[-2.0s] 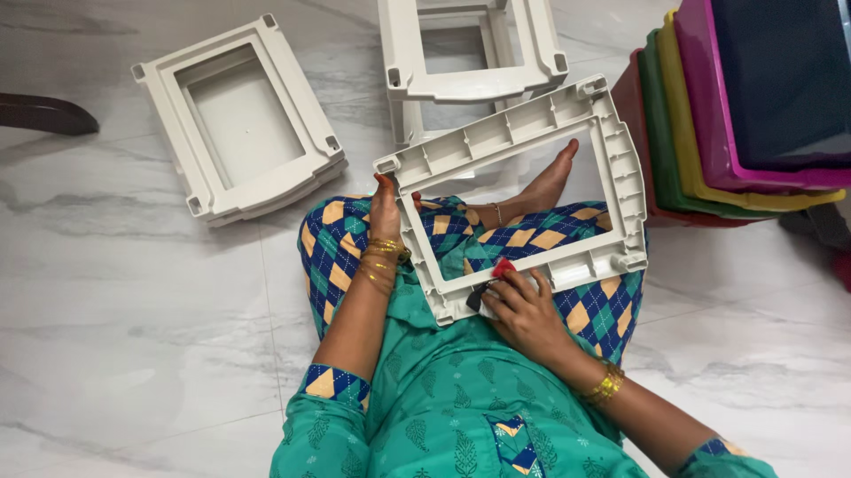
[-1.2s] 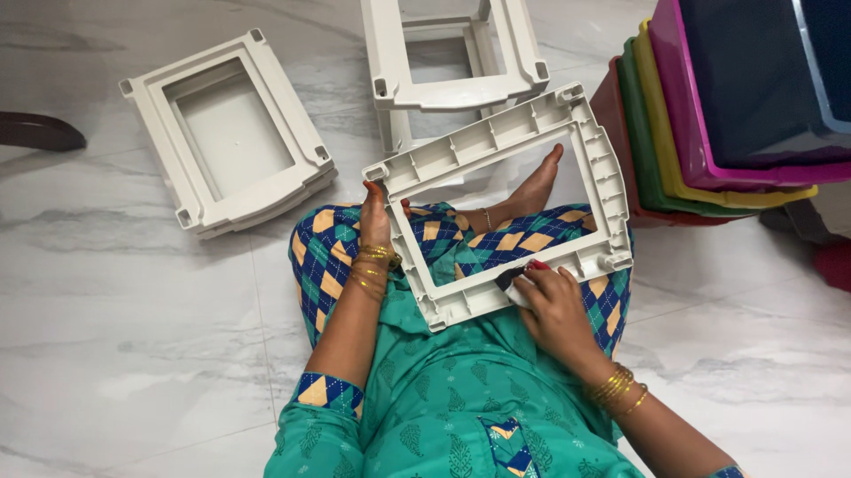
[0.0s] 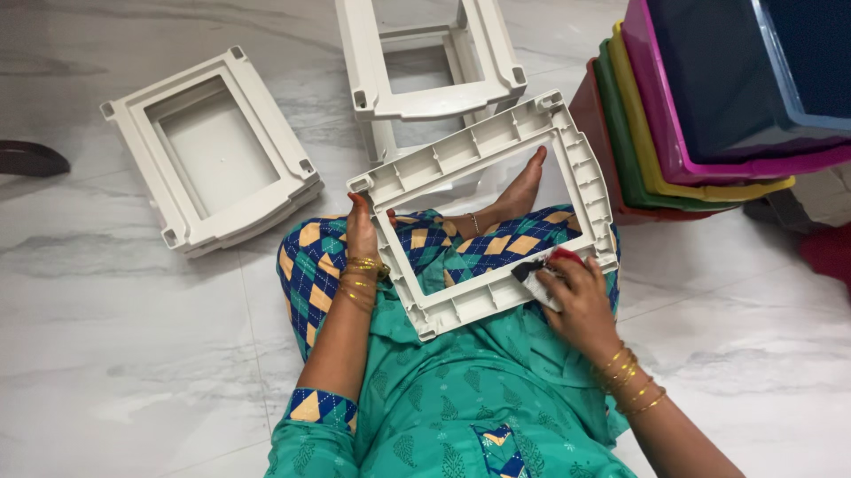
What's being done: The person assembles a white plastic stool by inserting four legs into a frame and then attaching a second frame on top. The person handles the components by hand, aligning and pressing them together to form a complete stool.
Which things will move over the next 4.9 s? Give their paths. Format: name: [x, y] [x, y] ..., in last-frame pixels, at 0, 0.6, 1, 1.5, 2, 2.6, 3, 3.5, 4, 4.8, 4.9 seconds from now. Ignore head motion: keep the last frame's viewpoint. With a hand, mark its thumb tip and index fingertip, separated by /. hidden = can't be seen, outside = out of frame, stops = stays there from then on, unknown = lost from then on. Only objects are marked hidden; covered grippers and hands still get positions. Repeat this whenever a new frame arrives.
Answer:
red, black and white cloth: [543, 276] [550, 289] [570, 262] [645, 244] [593, 265] [615, 158] [533, 119] [568, 83] [349, 185] [375, 256] [379, 267]
left hand: [350, 192]/[380, 195] [350, 192]/[380, 199] [349, 192]/[379, 199] [348, 191]/[378, 195] [349, 192]/[379, 197] [351, 191]/[381, 195] [354, 189]/[382, 191] [352, 189]/[386, 193] [340, 195]/[363, 180] [329, 196]/[381, 189] [328, 194]/[381, 190]
right hand: [546, 304]/[540, 274] [572, 304]/[554, 290] [559, 291]/[574, 262] [640, 246]/[641, 246] [599, 286]/[585, 270] [619, 170]/[625, 146] [539, 128]/[533, 104] [570, 89]/[577, 72] [367, 206]/[348, 180] [391, 271]/[372, 252] [398, 285]/[380, 267]

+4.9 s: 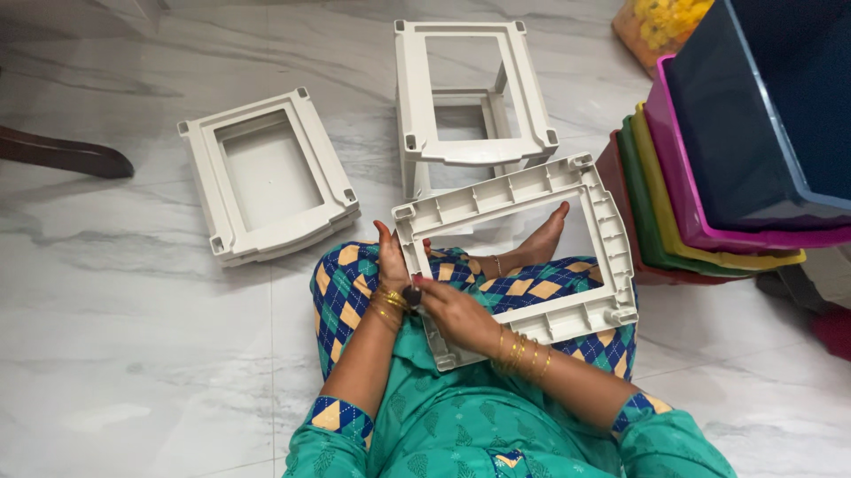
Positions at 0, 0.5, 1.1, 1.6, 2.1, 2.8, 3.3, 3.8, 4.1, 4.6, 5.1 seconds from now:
white plastic rectangular frame: [515, 260] [515, 263] [515, 263] [515, 263] [514, 261] [494, 192] [539, 203] [551, 205] [567, 188] [744, 155] [518, 242]
red, black and white cloth: [414, 292] [435, 363] [440, 371] [443, 371] [478, 323] [581, 322] [579, 341] [606, 331] [591, 336] [649, 307] [626, 266]
left hand: [372, 223]/[419, 224] [383, 219]/[421, 225] [389, 219]/[420, 229] [389, 221]/[418, 227] [386, 221]/[416, 228] [319, 225]/[359, 220] [350, 226]/[392, 227] [361, 229]/[406, 220] [401, 250]/[397, 222] [357, 251]/[395, 228] [343, 221]/[397, 213]
right hand: [429, 311]/[415, 291] [456, 371]/[437, 353] [457, 375]/[449, 373] [457, 370]/[452, 366] [493, 332]/[482, 315] [580, 300]/[587, 268] [560, 312]/[553, 256] [593, 302]/[571, 276] [580, 308]/[569, 271] [655, 266]/[678, 239] [608, 255]/[615, 250]

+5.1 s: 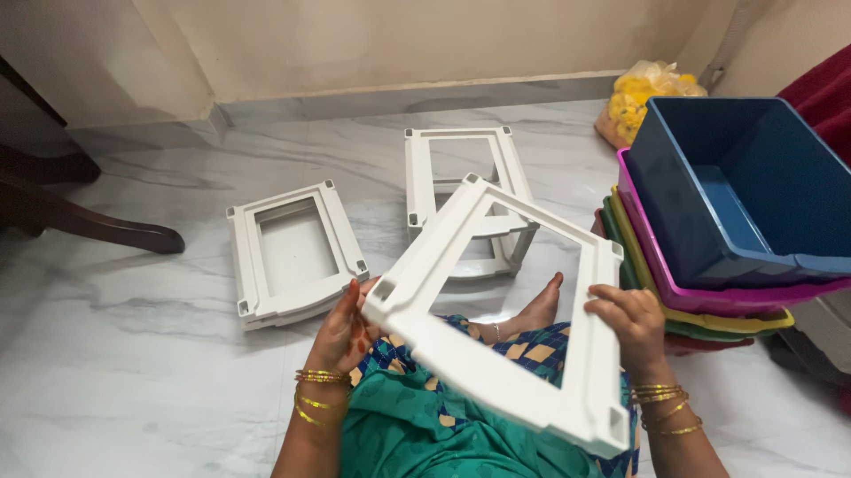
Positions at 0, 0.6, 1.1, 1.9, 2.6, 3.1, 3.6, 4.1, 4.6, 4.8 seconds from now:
white plastic rectangular frame: [503, 299] [478, 284] [476, 205] [461, 359] [479, 365] stops
red, black and white cloth: [603, 322] [583, 287] [580, 268] [570, 410] [552, 365] [464, 387] [393, 343] [402, 342] [404, 339] [409, 340]
dark blue plastic bin: [742, 189] [742, 189] [742, 189] [742, 189] [742, 189] [742, 189] [744, 188] [759, 186] outside outside
left hand: [351, 277]/[399, 274] [384, 309]/[390, 285] [406, 241]/[399, 223] [393, 404]/[381, 369] [470, 360]/[467, 330] [463, 365]/[468, 362] [400, 319]/[393, 310] [413, 322]/[401, 312] [418, 324]/[396, 312] [422, 327]/[395, 299]
right hand: [586, 312]/[590, 307] [574, 290]/[572, 257] [569, 246]/[574, 217] [542, 405]/[551, 371] [549, 344]/[545, 320] [688, 275]/[761, 244] [704, 277]/[747, 267] [723, 305]/[718, 310] [816, 395]/outside outside

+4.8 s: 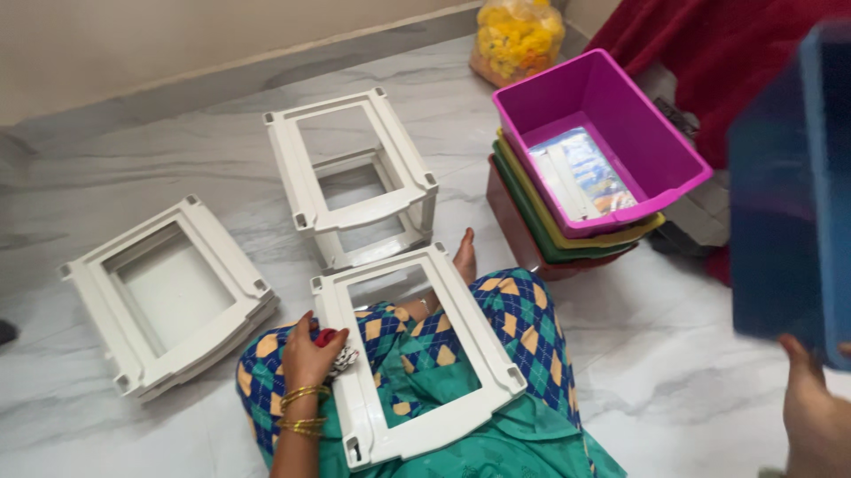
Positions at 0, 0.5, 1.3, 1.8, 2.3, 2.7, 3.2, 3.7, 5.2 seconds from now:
red, black and white cloth: [336, 349] [338, 348] [338, 355] [344, 361] [346, 355] [346, 355] [348, 357] [350, 360] [442, 364]
dark blue plastic bin: [800, 212] [728, 348] [654, 298] stops
white plastic stool leg: [564, 183] [564, 183] [564, 183] [561, 178] [502, 135] [449, 153] [431, 152] [438, 160] [432, 151]
left hand: [346, 331]/[309, 311] [344, 334]/[318, 312] [339, 337]/[322, 321] [341, 341]/[326, 326] [340, 336]/[327, 320] [339, 334]/[328, 319] [339, 333]/[327, 318] [341, 331]/[327, 317] [459, 347]/[460, 331]
right hand: [771, 361]/[807, 365] [677, 395]/[713, 388] [572, 190]/[580, 175] [562, 192]/[575, 174] [485, 149]/[502, 117] [440, 159]/[445, 143] [425, 164]/[427, 152] [429, 168]/[425, 161] [552, 200]/[571, 171]

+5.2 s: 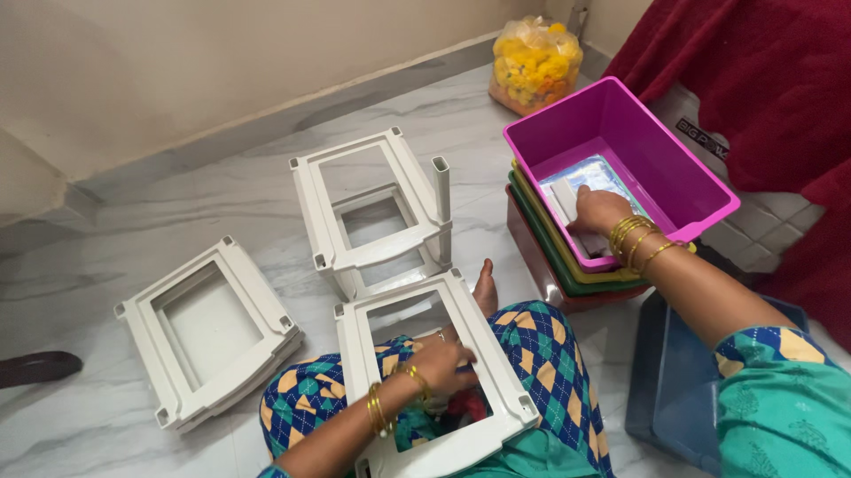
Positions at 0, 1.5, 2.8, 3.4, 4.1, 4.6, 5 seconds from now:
white plastic stool leg: [572, 216] [312, 211] [315, 216] [312, 212] [318, 210] [316, 223] [320, 221]
left hand: [474, 381]/[475, 364] [330, 236]/[318, 229] [332, 248]/[319, 229] [334, 249]/[320, 232] [336, 261]/[331, 241] stops
right hand: [569, 230]/[588, 199] [325, 234]/[323, 205] [321, 238]/[319, 217] [319, 239]/[316, 213] [321, 237]/[320, 217] [322, 246]/[321, 224] [324, 243]/[324, 221]

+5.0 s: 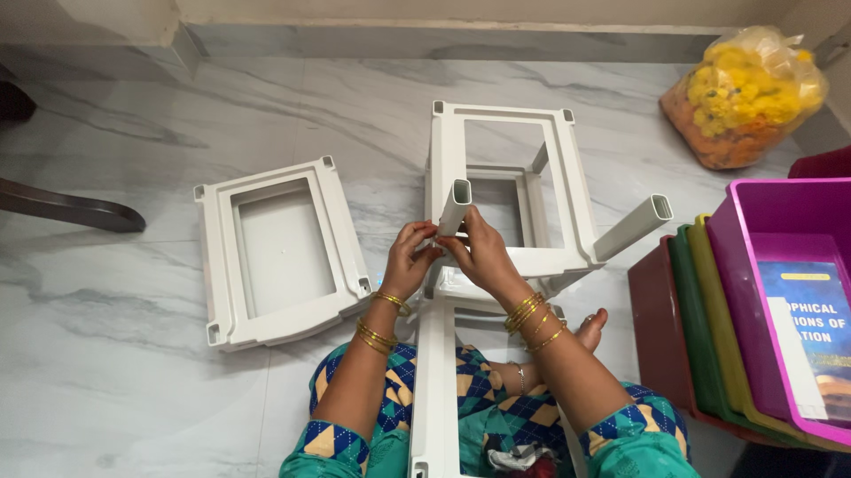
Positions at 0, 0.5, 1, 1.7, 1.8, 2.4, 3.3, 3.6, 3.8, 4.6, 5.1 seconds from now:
white plastic stool leg: [453, 212] [448, 211] [449, 212] [450, 215] [451, 222] [451, 216] [445, 231] stops
white plastic stool leg: [798, 357] [798, 357] [798, 357] [798, 357] [798, 357] [798, 357] [798, 357] [762, 337] [772, 346] [618, 242] [509, 84]
left hand: [438, 248]/[439, 227] [432, 248]/[435, 226] [441, 248]/[434, 219] [460, 201]/[461, 197] [457, 203]/[460, 200] [456, 198]/[461, 196] [654, 356]/[669, 323] [695, 435]/[732, 414] [676, 418]/[701, 398] [592, 296]/[581, 255] [423, 127]/[420, 113]
right hand: [442, 236]/[452, 207] [440, 239]/[451, 216] [441, 240]/[450, 211] [444, 247]/[452, 215] [442, 249]/[451, 226] [444, 244]/[453, 209] [783, 317]/[790, 296] [746, 337]/[761, 321] [758, 342]/[770, 332] [591, 282]/[592, 228] [485, 106]/[509, 69]

